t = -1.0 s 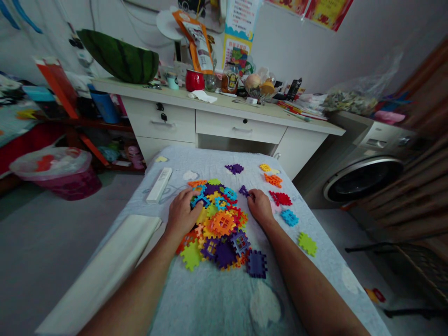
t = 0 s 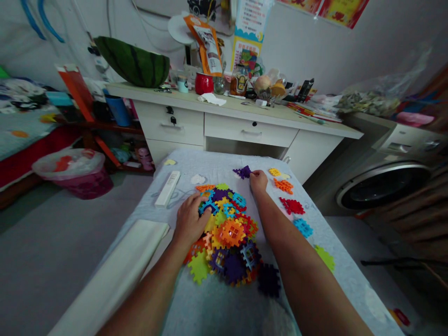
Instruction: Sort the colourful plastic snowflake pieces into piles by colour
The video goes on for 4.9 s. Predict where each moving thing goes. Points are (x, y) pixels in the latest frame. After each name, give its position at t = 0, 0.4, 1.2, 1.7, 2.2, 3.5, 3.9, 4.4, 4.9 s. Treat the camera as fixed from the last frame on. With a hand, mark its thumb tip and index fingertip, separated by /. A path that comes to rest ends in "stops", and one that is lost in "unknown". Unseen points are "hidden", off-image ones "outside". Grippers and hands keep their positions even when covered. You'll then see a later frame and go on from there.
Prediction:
light blue snowflake piece: (238, 200) (238, 200) (240, 199) (243, 196) (302, 213) (308, 231) (308, 231) (308, 231) hidden
solid purple square piece: (269, 280) (269, 280) (269, 280) (269, 280) (269, 280) (264, 263) (271, 248) (274, 243) (276, 235)
right hand: (253, 176)/(251, 174) (250, 179)/(248, 177) (240, 206)/(240, 195) (243, 203)/(242, 194) (296, 217)/(296, 209) (262, 290)/(252, 250) (267, 259)/(256, 229) (265, 247)/(266, 221) (274, 244)/(270, 224)

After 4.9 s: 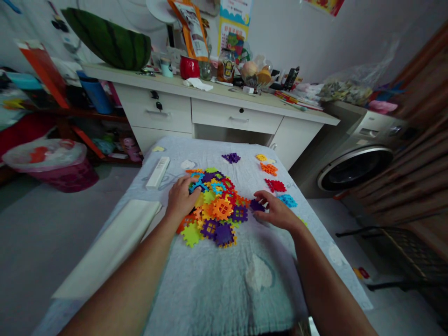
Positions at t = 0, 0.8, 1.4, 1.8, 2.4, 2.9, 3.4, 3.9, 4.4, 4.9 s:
solid purple square piece: (258, 205) (233, 162) (233, 158) (233, 156) (232, 157) (232, 157) hidden hidden hidden hidden
orange snowflake piece: hidden (245, 203) (245, 203) (245, 203) (245, 203) (247, 204) (239, 183) (241, 185) (241, 185) (246, 176)
right hand: (257, 213)/(254, 198) (237, 162)/(238, 163) (239, 162)/(242, 158) (235, 166)/(232, 163) (239, 184)/(239, 184) (244, 200)/(242, 199) (245, 178)/(247, 177) (248, 188)/(247, 185) (250, 190)/(247, 190) (252, 181)/(252, 178)

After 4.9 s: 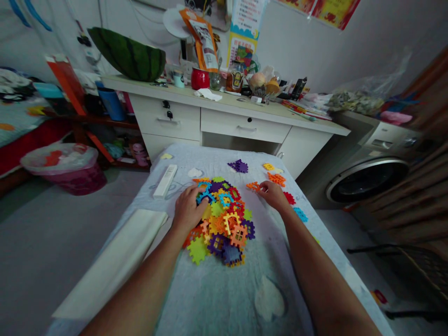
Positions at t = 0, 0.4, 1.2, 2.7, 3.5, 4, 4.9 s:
orange snowflake piece: (253, 187) (277, 177) hidden (277, 178) (277, 178) (277, 178) hidden
red snowflake piece: (234, 193) (234, 193) (234, 193) (246, 195) (284, 191) (285, 195) (285, 196)
right hand: (260, 192)/(259, 189) (282, 182)/(282, 181) (263, 183)/(261, 181) (248, 199)/(251, 192) (283, 197)/(282, 189) (285, 199)/(287, 192) (237, 207)/(235, 201)

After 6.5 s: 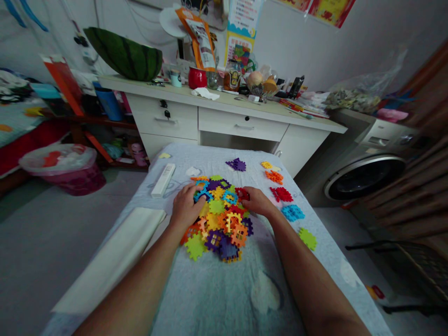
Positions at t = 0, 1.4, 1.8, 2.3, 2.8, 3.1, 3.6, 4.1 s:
red open-frame piece: (242, 194) (242, 190) (242, 186) (278, 181) (277, 190) (277, 192) stops
right hand: (246, 203)/(242, 200) (245, 193)/(241, 193) (244, 191)/(242, 188) (282, 182)/(280, 182) (282, 194)/(280, 192) (278, 195)/(277, 194) (232, 202)/(232, 192) (236, 199)/(233, 192)

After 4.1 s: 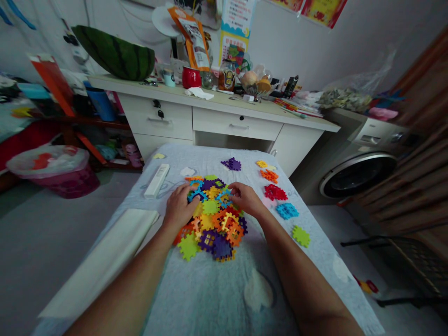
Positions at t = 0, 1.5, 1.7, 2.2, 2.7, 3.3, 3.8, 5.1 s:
light blue open-frame piece: (225, 194) (286, 209) (286, 210) (287, 213) (287, 213) (287, 213) (287, 213) hidden
orange window piece: (234, 233) (234, 233) (234, 233) (233, 228) (234, 218) (232, 214) (238, 210) (265, 173)
right hand: (231, 198)/(227, 191) (291, 208)/(287, 206) (274, 206)/(272, 203) (231, 243)/(232, 211) (228, 229)/(230, 208) (234, 218)/(234, 213) (246, 209)/(248, 206) (271, 174)/(269, 173)

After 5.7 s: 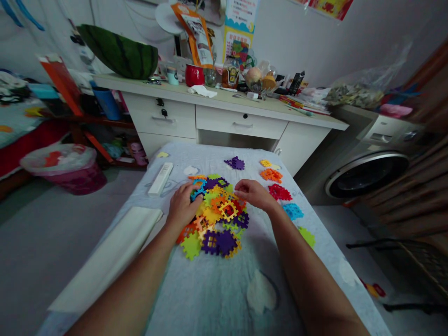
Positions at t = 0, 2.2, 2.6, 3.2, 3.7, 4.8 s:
yellow open-frame piece: (228, 210) (265, 160) (262, 162) stops
orange cut-out square piece: (219, 203) (219, 203) (219, 203) (219, 200) (223, 197) (252, 180)
right hand: (237, 194)/(236, 192) (267, 157)/(267, 159) (261, 164)/(259, 162) (218, 205)/(220, 197) (228, 195)/(228, 195) (259, 181)/(258, 177)

